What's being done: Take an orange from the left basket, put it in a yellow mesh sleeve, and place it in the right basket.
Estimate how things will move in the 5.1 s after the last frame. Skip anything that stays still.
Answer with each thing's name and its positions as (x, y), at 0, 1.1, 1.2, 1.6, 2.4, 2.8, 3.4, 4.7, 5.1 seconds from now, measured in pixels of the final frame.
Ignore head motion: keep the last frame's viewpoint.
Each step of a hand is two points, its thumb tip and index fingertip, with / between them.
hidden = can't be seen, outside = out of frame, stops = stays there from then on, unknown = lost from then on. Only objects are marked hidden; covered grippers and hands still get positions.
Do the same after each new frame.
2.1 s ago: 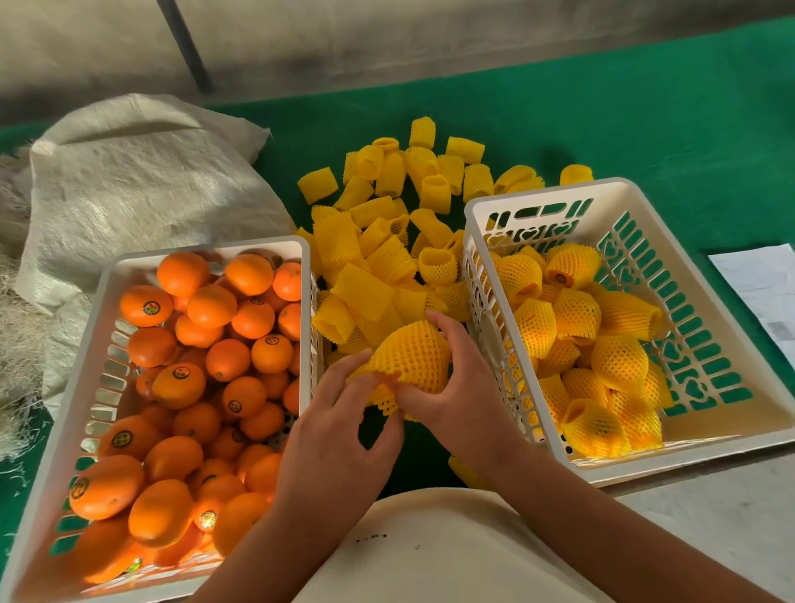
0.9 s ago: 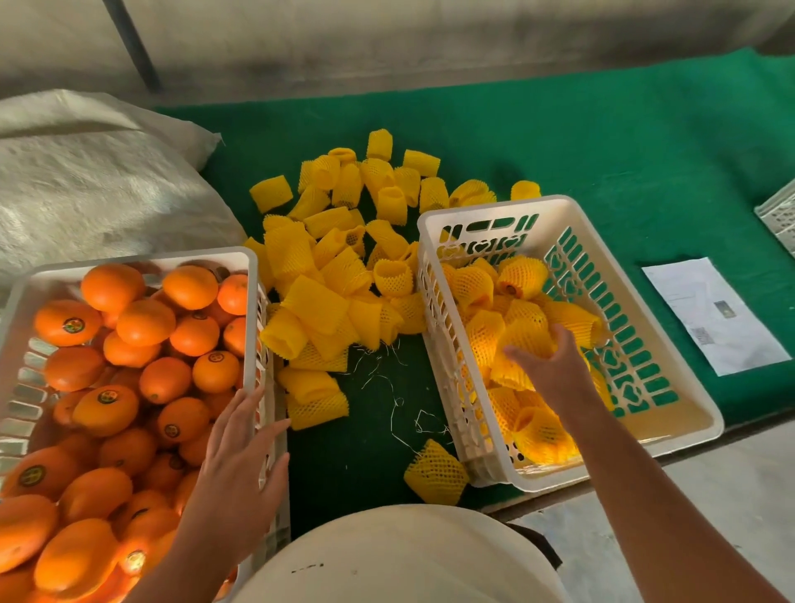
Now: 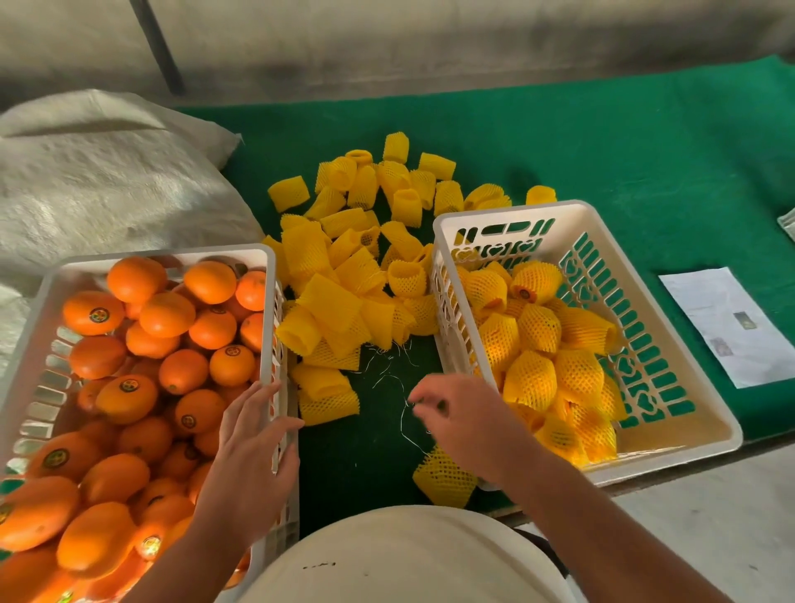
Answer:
yellow mesh sleeve: (445, 476) (339, 436) (335, 438) (348, 438) (339, 432) (321, 429) (314, 431) (346, 373) (340, 365)
orange with sticker: (183, 546) (183, 546) (183, 546) (183, 546) (183, 546) (183, 546) (191, 539) (349, 421) (342, 405)
left hand: (298, 449)/(312, 428) (351, 421)/(352, 442) (343, 418)/(345, 436) (338, 426)/(346, 407) (337, 422)/(336, 416) (318, 424)/(325, 415) (223, 559)/(224, 498) (353, 399)/(343, 390) (353, 380)/(333, 372)
right hand: (417, 403)/(405, 395) (356, 431)/(371, 450) (356, 425)/(374, 447) (364, 427)/(367, 432) (372, 443)/(357, 392) (367, 446)/(334, 413) (366, 447)/(333, 418) (360, 443)/(356, 371) (366, 413)/(368, 350)

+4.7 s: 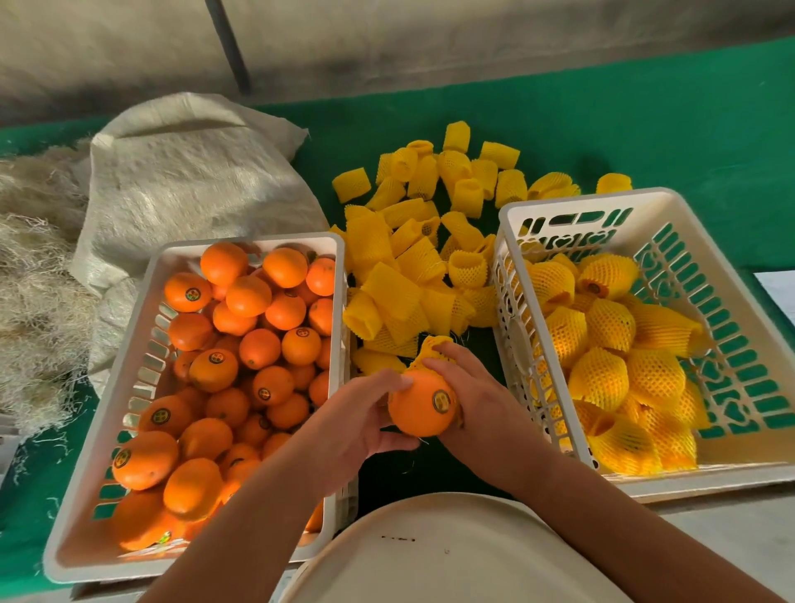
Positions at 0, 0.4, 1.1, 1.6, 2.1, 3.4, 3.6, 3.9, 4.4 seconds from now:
yellow mesh sleeve: (435, 352) (428, 346) (399, 338) (418, 355) (442, 364) (589, 302) (588, 302) (581, 295) (588, 299)
orange with sticker: (422, 402) (416, 386) (395, 357) (414, 370) (443, 366) (593, 304) (592, 305) (584, 299) (589, 304)
left hand: (425, 381)/(411, 373) (426, 363)/(402, 356) (423, 367)/(381, 336) (441, 396)/(397, 346) (431, 411)/(427, 384) (390, 430)/(366, 377) (380, 431)/(368, 382) (372, 431)/(368, 396) (378, 427)/(371, 399)
right hand: (426, 425)/(423, 356) (432, 397)/(436, 336) (422, 401)/(413, 352) (398, 396)/(435, 316) (419, 386)/(473, 307) (598, 281)/(624, 283) (590, 284)/(623, 287) (577, 279)/(611, 283) (542, 323)/(575, 302)

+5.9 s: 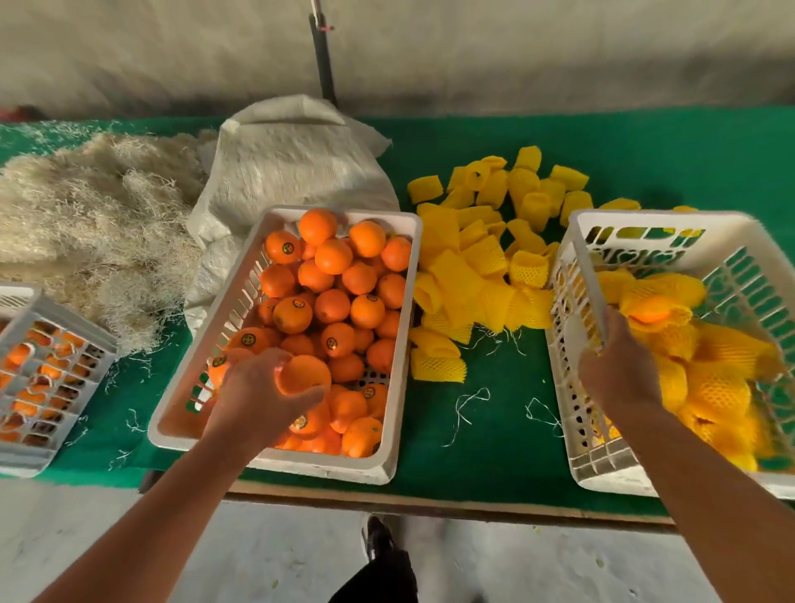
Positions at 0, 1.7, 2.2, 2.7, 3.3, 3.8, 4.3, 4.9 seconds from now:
orange with sticker: (302, 378) hidden hidden (486, 343) (478, 340) (467, 300) (475, 303) (474, 282)
yellow mesh sleeve: (426, 293) (426, 293) (442, 303) (486, 323) (485, 306) (491, 306) (477, 278) (487, 261)
left hand: (329, 390)/(295, 359) (463, 376)/(479, 351) (470, 359)/(470, 354) (508, 361)/(503, 308) (502, 353)/(491, 324) (479, 277)/(471, 284) (491, 301)/(484, 299) (502, 296)/(469, 261)
right hand: (587, 355)/(604, 311) (479, 316)/(473, 302) (446, 285)/(457, 305) (498, 312)/(487, 311) (492, 324)/(478, 284) (487, 326)/(475, 285) (485, 323)/(474, 277) (506, 295)/(510, 257)

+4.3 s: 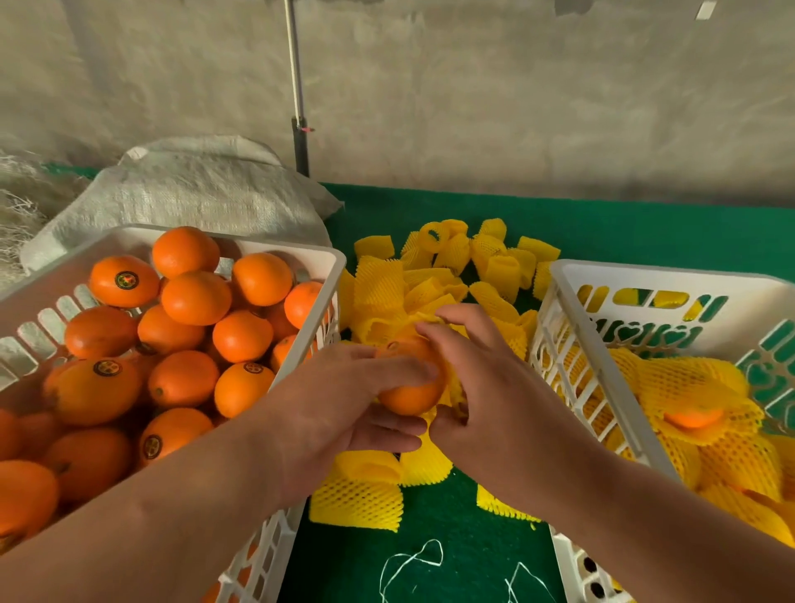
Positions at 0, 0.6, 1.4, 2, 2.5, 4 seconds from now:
orange with sticker: (409, 374) (402, 325) (435, 350) (422, 326) (463, 322) (468, 322)
yellow mesh sleeve: (416, 333) (430, 290) (468, 298) (450, 294) (463, 299) (464, 313)
left hand: (437, 370)/(427, 370) (452, 353)/(397, 293) (493, 417)/(443, 311) (476, 411)/(430, 317) (492, 428)/(439, 312) (447, 380)/(434, 390)
right hand: (427, 416)/(407, 327) (460, 350)/(467, 278) (463, 329)/(484, 248) (431, 367)/(461, 263) (437, 361)/(484, 266) (414, 389)/(482, 249)

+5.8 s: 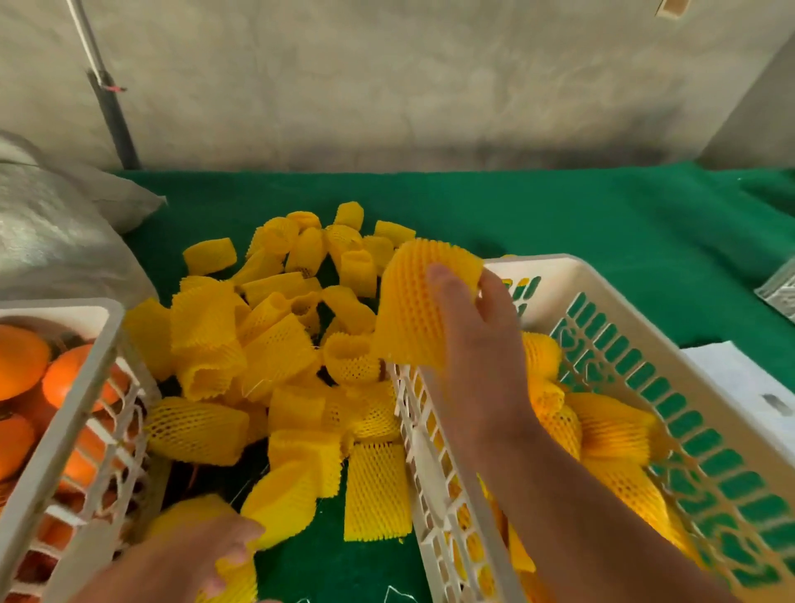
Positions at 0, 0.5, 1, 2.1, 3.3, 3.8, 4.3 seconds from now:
orange with sticker: hidden (462, 337) (413, 317) (409, 323) stops
yellow mesh sleeve: hidden (460, 335) (413, 313) (408, 321) stops
yellow mesh sleeve: (280, 504) (280, 504) (280, 504) (210, 490) (268, 472) (272, 473) (264, 463)
orange: outside outside outside outside outside outside (54, 378)

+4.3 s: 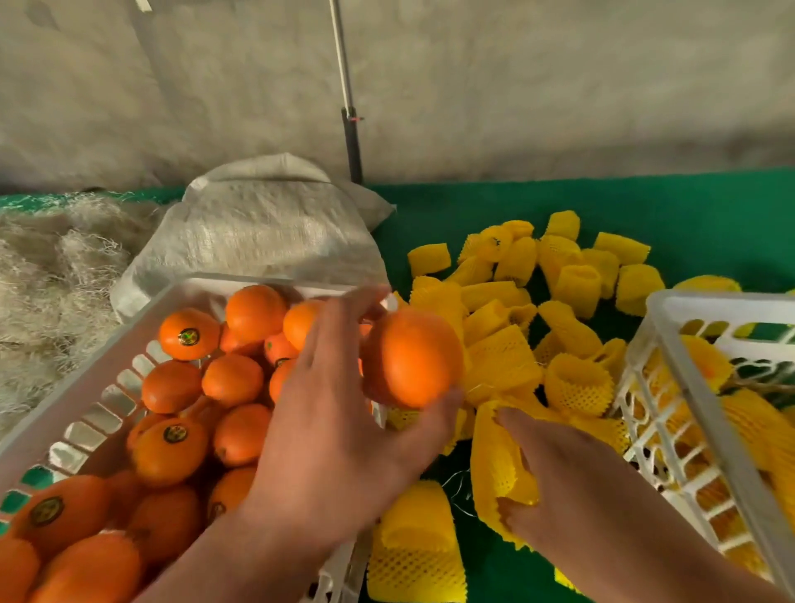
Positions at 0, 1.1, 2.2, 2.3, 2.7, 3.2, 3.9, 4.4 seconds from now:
yellow mesh sleeve: (503, 470) (506, 461) (490, 392) (483, 389) (464, 400) (498, 418) (752, 324) (768, 371)
orange: (412, 357) (451, 433) (484, 438) (474, 430) (456, 409) (501, 424) (775, 331) (780, 378)
left hand: (469, 403)/(401, 296) (503, 419)/(461, 396) (513, 480)/(483, 403) (514, 462)/(473, 394) (495, 448)/(438, 376) (517, 482)/(478, 406) (517, 482)/(498, 469) (506, 482)/(491, 486)
right hand: (475, 493)/(472, 391) (508, 471)/(476, 425) (476, 482)/(481, 407) (474, 493)/(469, 404) (489, 478)/(496, 388) (472, 465)/(531, 335) (722, 325)/outside (723, 368)/outside

